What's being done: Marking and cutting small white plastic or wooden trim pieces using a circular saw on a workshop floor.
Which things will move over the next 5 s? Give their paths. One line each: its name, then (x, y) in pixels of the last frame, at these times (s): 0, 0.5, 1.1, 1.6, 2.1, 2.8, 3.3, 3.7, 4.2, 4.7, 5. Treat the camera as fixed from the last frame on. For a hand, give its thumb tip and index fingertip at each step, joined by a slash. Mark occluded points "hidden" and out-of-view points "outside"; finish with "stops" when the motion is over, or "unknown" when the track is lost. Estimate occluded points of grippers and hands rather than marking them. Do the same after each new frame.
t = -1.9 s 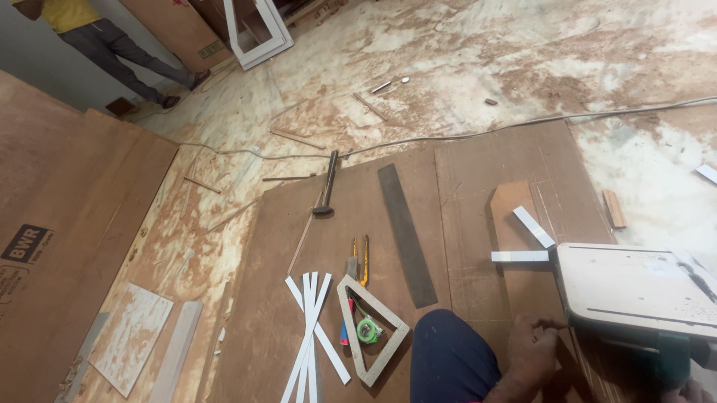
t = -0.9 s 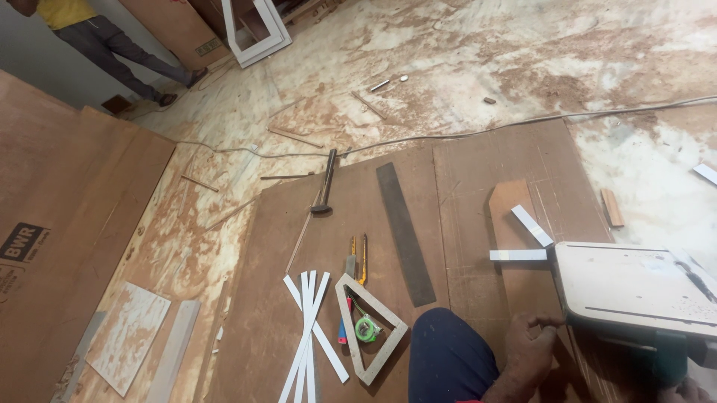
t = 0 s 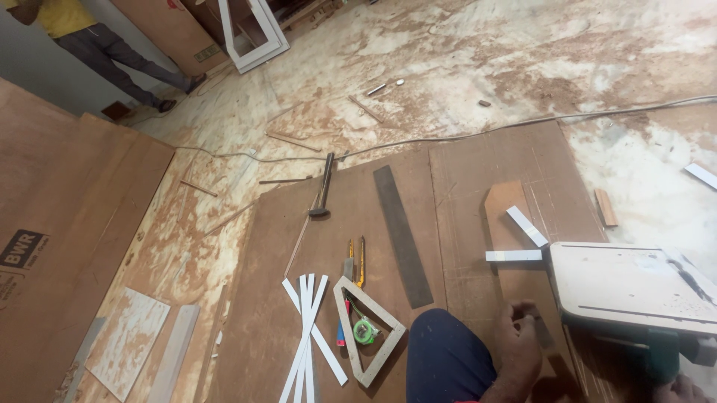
taped bundle of notched laminate strips: (543, 335) (549, 343) (555, 353) (589, 365) (570, 330) (671, 298) (686, 297) (695, 298) (705, 304) stops
left hand: (530, 315)/(533, 307) (518, 312)/(520, 300) (530, 308)/(530, 299) (558, 327)/(565, 332) (564, 354)/(560, 334) (649, 307)/(640, 291) (656, 299)/(653, 288) (665, 299)/(663, 288) (673, 304)/(671, 293) stops
right hand: (660, 377)/(667, 352) (656, 371)/(663, 354) (600, 244)/(581, 235) (594, 338)/(580, 326) (663, 342)/(627, 313) outside outside outside outside stops

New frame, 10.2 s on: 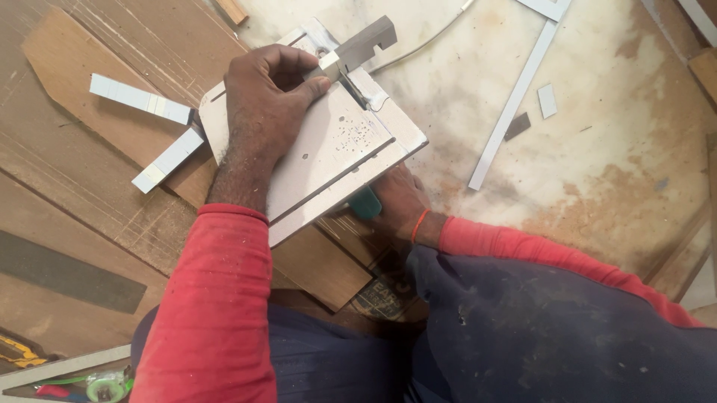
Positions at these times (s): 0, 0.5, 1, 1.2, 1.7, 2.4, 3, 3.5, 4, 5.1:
taped bundle of notched laminate strips: (354, 49) (362, 54) (347, 43) (343, 37) (342, 38) (346, 43) (349, 44) (354, 47) (360, 53) (344, 44)
left hand: (321, 79)/(313, 65) (329, 86)/(318, 72) (316, 72)/(308, 59) (310, 67)/(302, 54) (309, 68)/(300, 53) (312, 72)/(304, 58) (315, 74)/(308, 61) (321, 79)/(313, 64) (327, 84)/(320, 69) (311, 73)/(304, 61)

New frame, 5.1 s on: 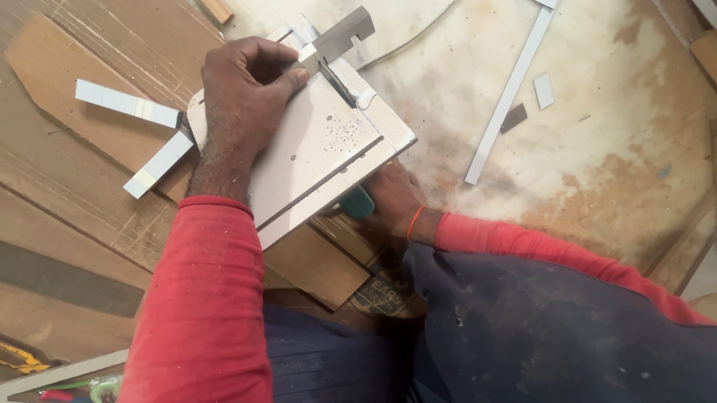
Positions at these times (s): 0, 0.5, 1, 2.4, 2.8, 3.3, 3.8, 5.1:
taped bundle of notched laminate strips: (334, 40) (339, 42) (349, 51) (331, 40) (334, 41) (338, 43) (348, 53) (326, 39)
left hand: (300, 71)/(292, 59) (305, 76)/(298, 63) (314, 85)/(306, 73) (299, 71)/(291, 59) (302, 73)/(294, 61) (304, 77)/(296, 65) (313, 86)/(305, 74) (294, 69)/(285, 56)

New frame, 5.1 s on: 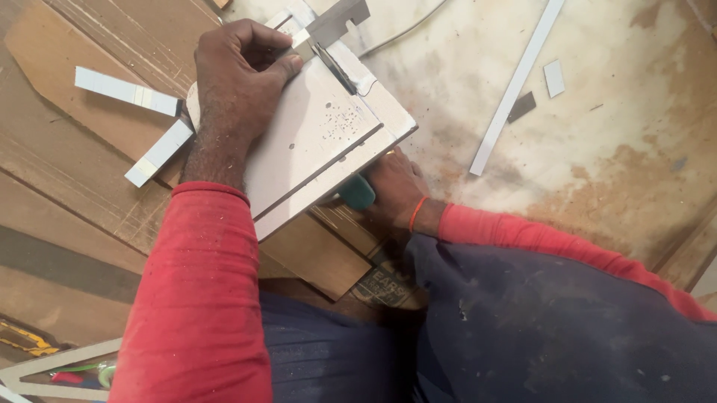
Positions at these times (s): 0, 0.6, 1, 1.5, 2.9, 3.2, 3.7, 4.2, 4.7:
taped bundle of notched laminate strips: (329, 25) (330, 27) (333, 26) (339, 31) (336, 32) (343, 35) (348, 35) (330, 32) (290, 25)
left hand: (296, 57)/(287, 42) (298, 59)/(288, 44) (299, 61)/(290, 46) (305, 66)/(296, 51) (303, 66)/(293, 51) (308, 70)/(298, 55) (312, 71)/(302, 56) (304, 61)/(293, 46) (281, 43)/(272, 34)

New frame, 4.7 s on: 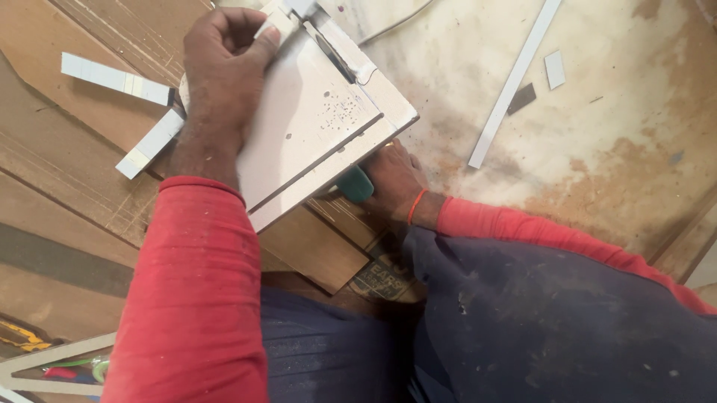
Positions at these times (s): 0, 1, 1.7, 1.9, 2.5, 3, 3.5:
taped bundle of notched laminate strips: (286, 13) (152, 71) (57, 209) (60, 210) (131, 162) (222, 185) (232, 164)
left hand: (276, 32)/(267, 23) (154, 125)/(174, 92) (84, 252)/(114, 220) (86, 247)/(119, 223) (168, 197)/(138, 175) (224, 220)/(199, 201) (215, 189)/(208, 170)
right hand: (349, 189)/(348, 170) (368, 205)/(355, 166) (381, 178)/(370, 158) (391, 177)/(384, 161) (388, 178)/(373, 156) (388, 177)/(371, 154) (388, 177)/(373, 148)

